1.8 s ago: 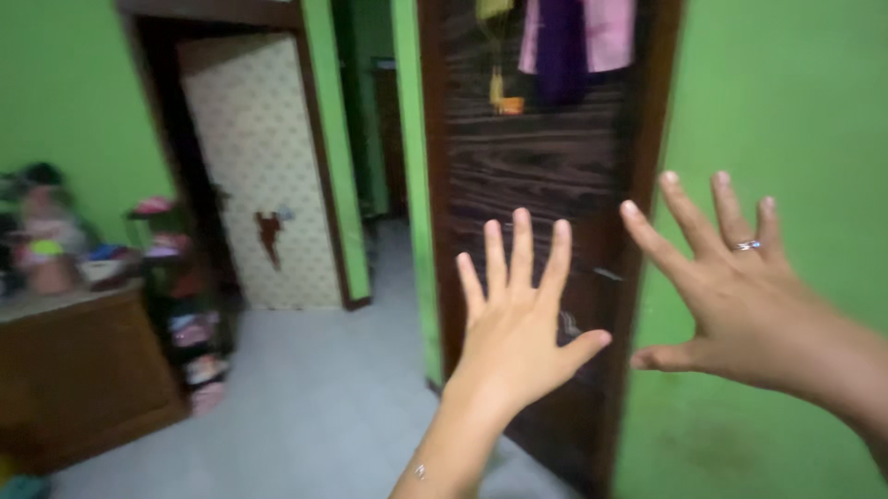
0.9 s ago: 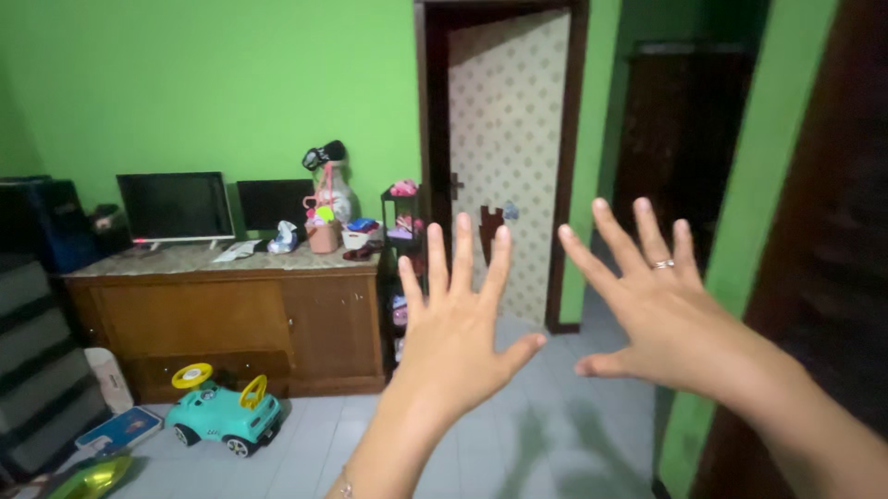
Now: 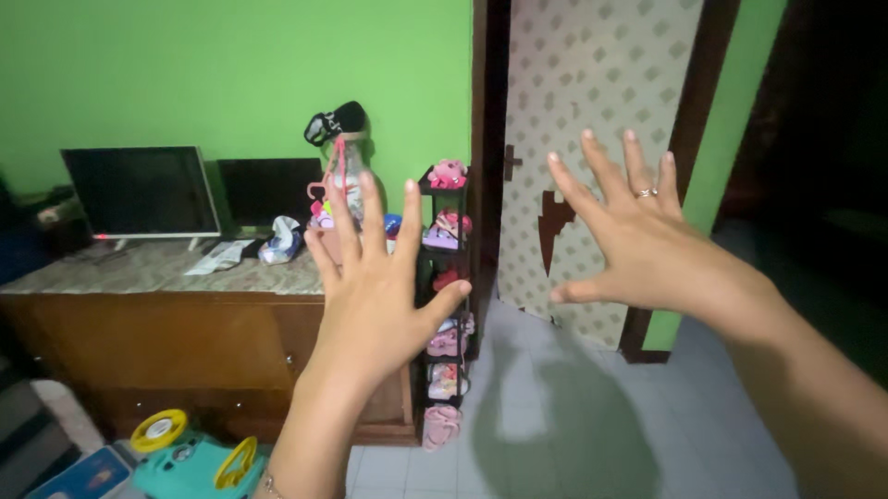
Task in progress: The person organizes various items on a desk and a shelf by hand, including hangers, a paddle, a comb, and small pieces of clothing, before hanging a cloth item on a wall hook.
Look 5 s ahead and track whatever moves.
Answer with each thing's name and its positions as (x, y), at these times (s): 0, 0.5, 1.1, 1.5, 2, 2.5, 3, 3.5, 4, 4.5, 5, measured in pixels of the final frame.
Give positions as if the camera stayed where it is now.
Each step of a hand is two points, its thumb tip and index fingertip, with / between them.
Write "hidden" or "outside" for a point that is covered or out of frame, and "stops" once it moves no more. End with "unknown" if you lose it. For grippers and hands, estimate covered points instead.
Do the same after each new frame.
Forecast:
left hand: (467, 288)/(409, 182) (390, 213)/(343, 155) (411, 185)/(382, 143) (439, 160)/(416, 122) (448, 169)/(426, 134) (452, 172)/(430, 139) (459, 179)/(433, 148) (482, 200)/(455, 170) (493, 206)/(465, 178) (489, 207)/(463, 177) (489, 164)/(467, 130)
right hand: (555, 307)/(547, 155) (466, 222)/(453, 136) (454, 194)/(443, 139) (468, 151)/(459, 105) (465, 152)/(450, 118) (474, 151)/(461, 116) (476, 160)/(457, 126) (490, 178)/(465, 153) (494, 190)/(468, 166) (483, 180)/(461, 151) (491, 170)/(468, 138)

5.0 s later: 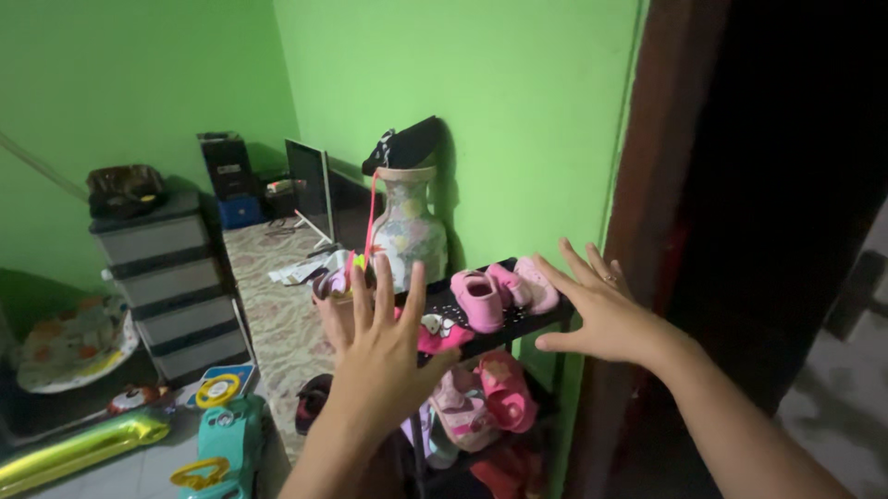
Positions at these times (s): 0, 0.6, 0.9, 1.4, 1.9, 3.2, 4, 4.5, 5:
pink cartoon sock: (441, 333) (441, 333) (441, 333) (441, 333) (441, 333) (478, 382) (449, 454) (449, 453) (409, 434)
bright pink child's clog: (506, 392) (506, 392) (506, 392) (506, 392) (506, 392) hidden (491, 402) (491, 413) (461, 384)
left hand: (459, 353)/(417, 259) (416, 343)/(405, 303) (402, 345)/(400, 307) (428, 352)/(430, 319) (480, 451)/(486, 431) (521, 452)/(525, 432) (507, 454)/(497, 442) (526, 458)/(519, 439) (509, 442)/(507, 418)
right hand: (540, 348)/(530, 255) (501, 309)/(487, 255) (490, 322)/(470, 274) (494, 329)/(479, 290) (509, 426)/(513, 395) (496, 417)/(499, 371) (524, 421)/(515, 407) (505, 428)/(501, 409) (497, 432)/(507, 404)

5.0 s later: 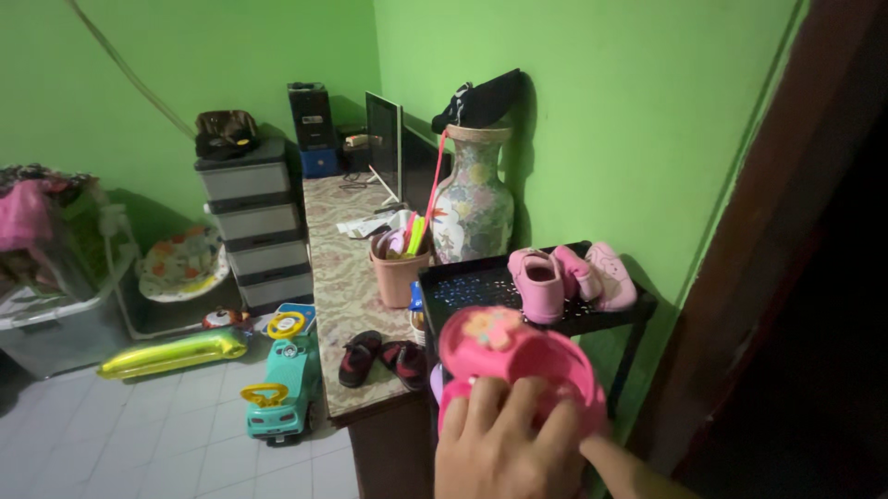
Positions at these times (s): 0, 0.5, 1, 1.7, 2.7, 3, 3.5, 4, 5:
pink cartoon sock: (455, 402) (484, 365) (470, 342) (326, 315) (443, 346) (450, 337) (477, 340) (477, 272) (320, 205)
bright pink child's clog: (520, 363) (476, 284) (490, 289) (482, 308) stops
bright pink child's clog: (555, 364) (561, 365) (593, 369) (461, 248) (510, 260) stops
left hand: (565, 431)/(566, 405) (480, 311)/(491, 293) (491, 309)/(486, 277) (447, 326)/(439, 288) (464, 282)/(474, 254) (465, 263)/(487, 241) (474, 275)/(491, 247) (457, 253)/(483, 207) (360, 225)/(354, 196)
right hand: (546, 408)/(560, 382) (555, 392)/(583, 357) (598, 398)/(626, 379) (465, 271)/(491, 251) (520, 263)/(535, 228) (565, 275)/(570, 247) (567, 283)/(590, 262) (478, 291)/(484, 213) (380, 236)/(360, 177)

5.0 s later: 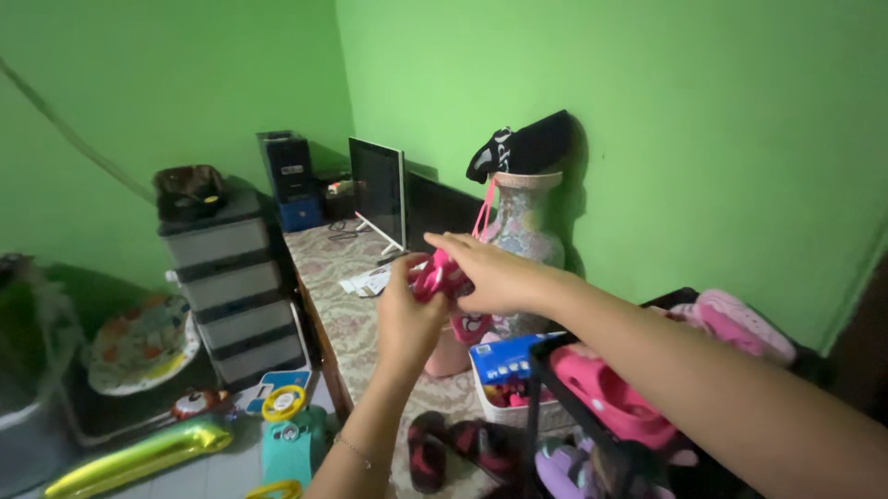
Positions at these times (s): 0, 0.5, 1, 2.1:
pink cartoon sock: (445, 284) (440, 292) (483, 354) (655, 204)
left hand: (439, 293)/(423, 258) (441, 302)/(429, 277) (481, 354)/(470, 337) (635, 301)/(605, 269)
right hand: (462, 303)/(431, 234) (456, 305)/(435, 271) (485, 328)/(455, 284) (638, 198)/(640, 191)

